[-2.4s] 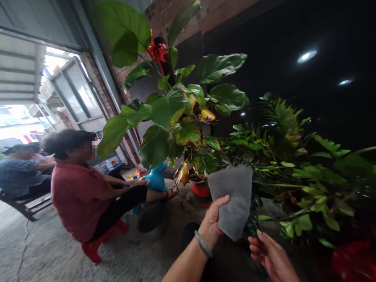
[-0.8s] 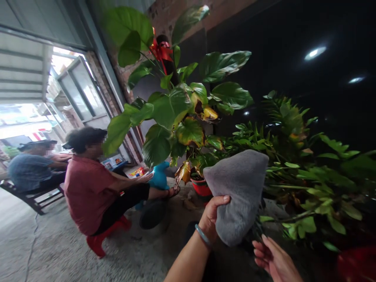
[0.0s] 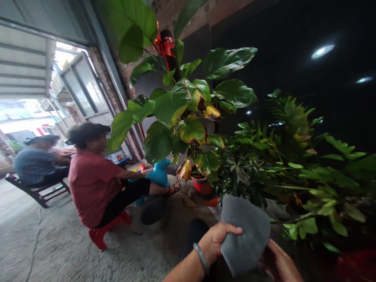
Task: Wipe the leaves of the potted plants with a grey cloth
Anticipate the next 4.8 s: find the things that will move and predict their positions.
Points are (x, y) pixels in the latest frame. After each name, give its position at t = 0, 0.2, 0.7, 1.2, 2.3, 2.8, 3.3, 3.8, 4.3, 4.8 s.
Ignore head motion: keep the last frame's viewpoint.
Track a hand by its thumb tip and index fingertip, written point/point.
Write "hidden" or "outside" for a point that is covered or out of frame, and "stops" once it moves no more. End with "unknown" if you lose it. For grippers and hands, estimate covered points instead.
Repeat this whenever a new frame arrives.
grey cloth: (247, 233) (234, 229) (244, 190) (250, 205) (250, 214) (253, 230) (246, 235) (248, 227) (250, 222) (252, 196)
left hand: (240, 230)/(246, 230) (225, 234)/(235, 230) (233, 197)/(240, 192) (234, 211)/(244, 209) (233, 218)/(243, 215) (238, 229)/(248, 230) (237, 228)/(247, 231) (240, 222)/(248, 224) (244, 218)/(250, 220) (243, 204)/(249, 202)
right hand: (260, 239)/(261, 239) (261, 231)/(263, 236) (266, 226)/(265, 228) (268, 230)/(268, 231) unknown

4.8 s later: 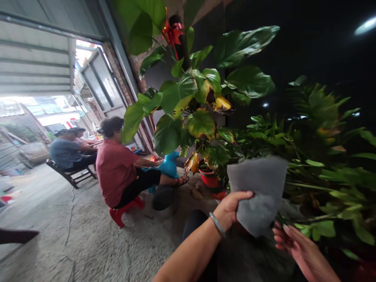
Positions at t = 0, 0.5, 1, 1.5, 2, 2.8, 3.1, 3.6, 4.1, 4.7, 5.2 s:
grey cloth: (260, 192) (257, 173) (253, 187) (253, 221) (259, 232) (270, 212) (257, 209) (260, 175) (260, 180) (262, 172) (280, 215)
left hand: (250, 199)/(256, 198) (244, 188)/(253, 184) (241, 195)/(249, 190) (238, 221)/(251, 219) (255, 233)/(261, 228) (250, 212)/(262, 213) (251, 206)/(260, 210) (249, 181)/(256, 180) (244, 186)/(252, 181) (250, 183)/(258, 180) (261, 215)/(268, 208)
right hand: (281, 227)/(279, 226) (282, 227)/(280, 225) (281, 227)/(280, 225) (283, 228)/(283, 228) (283, 229)/(283, 229) (281, 229)/(286, 234) (282, 226)/(282, 228) (281, 227)/(278, 226) (281, 228)/(281, 227) (282, 229)/(282, 227) (281, 230)/(287, 235)

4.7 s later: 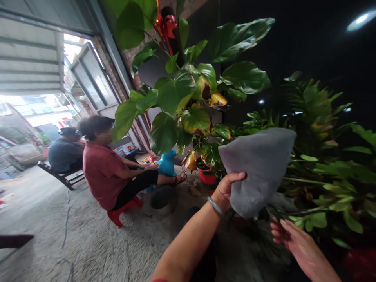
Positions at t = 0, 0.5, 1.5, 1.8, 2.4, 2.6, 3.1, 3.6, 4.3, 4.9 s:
grey cloth: (258, 168) (276, 209) (262, 199) (287, 192) (284, 221) (264, 180) (272, 173) (277, 200) (253, 175) (262, 162)
left hand: (247, 179)/(255, 176) (258, 211)/(265, 203) (259, 201)/(261, 197) (259, 199)/(267, 186) (271, 226)/(273, 208) (255, 190)/(257, 188) (258, 185)/(259, 177) (262, 208)/(262, 192) (243, 186)/(250, 179) (255, 175)/(258, 169)
right hand: (278, 223)/(278, 221) (278, 224)/(283, 229) (280, 223)/(281, 224) (277, 223)/(282, 228) (280, 226)/(283, 225) (280, 223)/(281, 223) (278, 223)/(279, 223) (278, 225)/(281, 225) (279, 223)/(280, 222) (281, 220)/(277, 220)

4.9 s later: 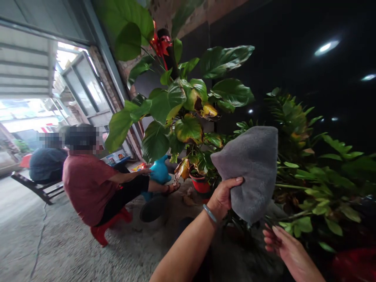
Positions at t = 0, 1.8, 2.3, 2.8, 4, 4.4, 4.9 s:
grey cloth: (250, 170) (251, 194) (249, 203) (244, 204) (228, 191) (223, 224) hidden
left hand: (244, 182)/(247, 177) (247, 199)/(247, 195) (239, 207)/(245, 200) (232, 209)/(240, 201) (221, 200)/(228, 196) (221, 223)/(223, 222) unknown

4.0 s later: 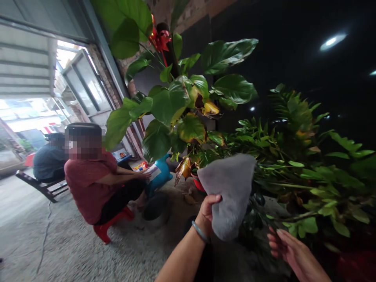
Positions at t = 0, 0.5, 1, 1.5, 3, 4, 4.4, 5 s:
grey cloth: (230, 191) (224, 224) hidden hidden (244, 190) (261, 236) (254, 234) (250, 224)
left hand: (223, 200)/(229, 196) (222, 223)/(224, 222) unknown
right hand: (275, 230)/(270, 231) (274, 231)/(273, 233) (273, 229)/(272, 232) (270, 228)/(272, 230) (272, 230)/(268, 230) (272, 235)/(277, 237) (273, 230)/(272, 232) (271, 233)/(271, 236)

